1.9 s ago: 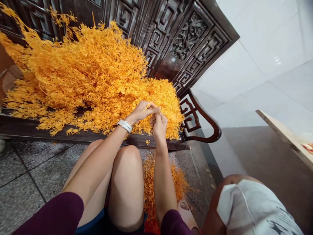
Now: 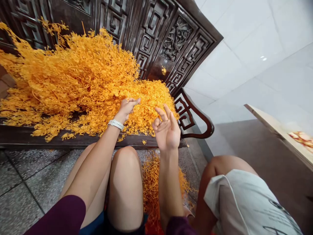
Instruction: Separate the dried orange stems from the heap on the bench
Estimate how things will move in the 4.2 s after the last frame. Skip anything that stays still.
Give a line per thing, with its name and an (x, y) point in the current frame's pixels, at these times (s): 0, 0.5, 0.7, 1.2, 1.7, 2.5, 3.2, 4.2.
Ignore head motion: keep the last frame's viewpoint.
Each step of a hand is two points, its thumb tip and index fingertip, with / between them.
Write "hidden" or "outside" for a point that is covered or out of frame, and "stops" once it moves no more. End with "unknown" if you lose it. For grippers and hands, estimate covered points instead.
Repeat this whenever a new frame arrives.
dried orange branching stem: (139, 102) (147, 108) (149, 112) (130, 100) (139, 100) (154, 115) (159, 119) (155, 116)
left hand: (144, 100)/(137, 104) (150, 107)/(142, 110) (152, 112)/(144, 114) (131, 85)/(131, 94) (141, 95)/(141, 98) (158, 111)/(155, 112) (161, 118)/(157, 118) (157, 114)/(155, 118)
right hand: (171, 113)/(164, 108) (152, 114)/(155, 107) (150, 116)/(150, 115) (163, 141)/(144, 143) (149, 116)/(152, 111) (161, 117)/(155, 118) (165, 115)/(165, 117) (162, 111)/(157, 119)

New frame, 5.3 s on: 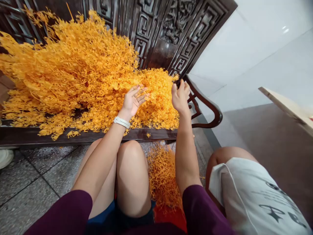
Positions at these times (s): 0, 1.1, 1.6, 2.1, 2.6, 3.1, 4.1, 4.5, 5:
dried orange branching stem: (143, 93) (169, 96) (167, 106) (158, 130) (157, 130) (156, 133) (138, 129) (147, 137) (150, 142)
left hand: (141, 88)/(142, 86) (159, 96)/(163, 99) (172, 104)/(165, 107) (173, 105)/(168, 108) (173, 111)/(168, 113) (175, 106)/(166, 115) (128, 83)/(133, 93) (144, 91)/(150, 102) (151, 99)/(162, 114)
right hand: (176, 84)/(177, 83) (180, 91)/(171, 95) (172, 94)/(167, 95) (176, 101)/(172, 104) (178, 99)/(172, 105) (177, 100)/(172, 109) (181, 97)/(177, 97) (159, 132)/(158, 131) (154, 142)/(153, 143)

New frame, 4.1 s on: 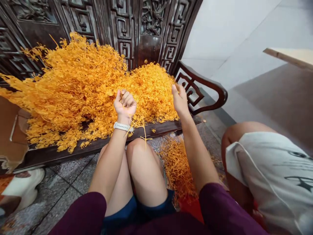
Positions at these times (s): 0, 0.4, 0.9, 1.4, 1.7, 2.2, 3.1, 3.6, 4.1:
dried orange branching stem: (138, 127) (148, 132) (152, 137) (158, 141) hidden hidden hidden hidden hidden
left hand: (117, 88)/(124, 96) (134, 91)/(142, 99) (143, 96)/(156, 107) (170, 108)/(175, 125) (155, 126)/(153, 127) (152, 125)/(149, 126) (149, 122)/(148, 122) (138, 100)/(135, 99) (104, 80)/(103, 79)
right hand: (171, 85)/(168, 87) (158, 125)/(157, 124) (156, 136)/(157, 137) (153, 152)/(155, 147) (181, 154)/(181, 152) (162, 163)/(157, 161) (161, 161)/(156, 161) unknown

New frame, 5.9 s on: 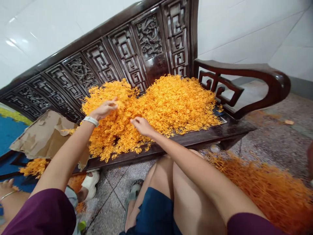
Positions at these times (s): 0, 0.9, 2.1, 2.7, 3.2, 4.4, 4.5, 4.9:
dried orange flower sprig: (125, 111) (136, 106) (164, 89) (147, 93) (150, 99) (158, 101) (160, 101) (161, 104)
right hand: (131, 120)/(133, 125) (146, 100)/(147, 104) (179, 78)/(174, 88) (154, 98)/(157, 102) (156, 99)/(156, 102) (162, 103)/(162, 99) (161, 103)/(162, 99) (164, 99)/(165, 104)

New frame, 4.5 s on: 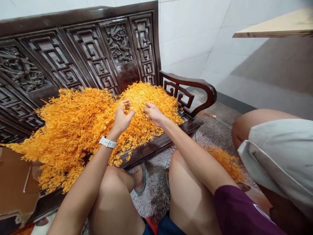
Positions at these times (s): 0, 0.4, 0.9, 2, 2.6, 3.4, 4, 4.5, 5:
dried orange flower sprig: (138, 105) (139, 108) (142, 107) (145, 111) (144, 107) (137, 107) (131, 107) (128, 108) (128, 110)
left hand: (137, 109)/(131, 101) (141, 113)/(134, 106) (136, 110)/(133, 110) (140, 112)/(132, 110) (148, 115)/(142, 111) (138, 115)/(137, 117) (133, 107)/(133, 110) (131, 110)/(130, 109) (130, 110)/(128, 114)
right hand: (140, 107)/(140, 103) (142, 103)/(144, 108) (148, 98)/(147, 103) (156, 95)/(158, 99) (155, 86)/(146, 98) (142, 92)/(132, 98) (131, 96)/(128, 105) (128, 98)/(130, 104) (126, 96)/(123, 101)

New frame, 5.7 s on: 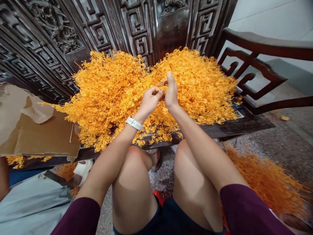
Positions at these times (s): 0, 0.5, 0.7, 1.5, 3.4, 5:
dried orange flower sprig: (163, 87) (160, 87) (159, 91) (166, 97) (164, 91) (144, 88)
left hand: (162, 91)/(161, 94) (158, 93)/(159, 88) (162, 93)/(161, 90) (172, 93)/(166, 92) (165, 85)/(162, 94) (148, 79)/(147, 89)
right hand: (171, 70)/(158, 81) (169, 72)/(161, 84) (162, 76)/(161, 87) (174, 74)/(165, 90) unknown

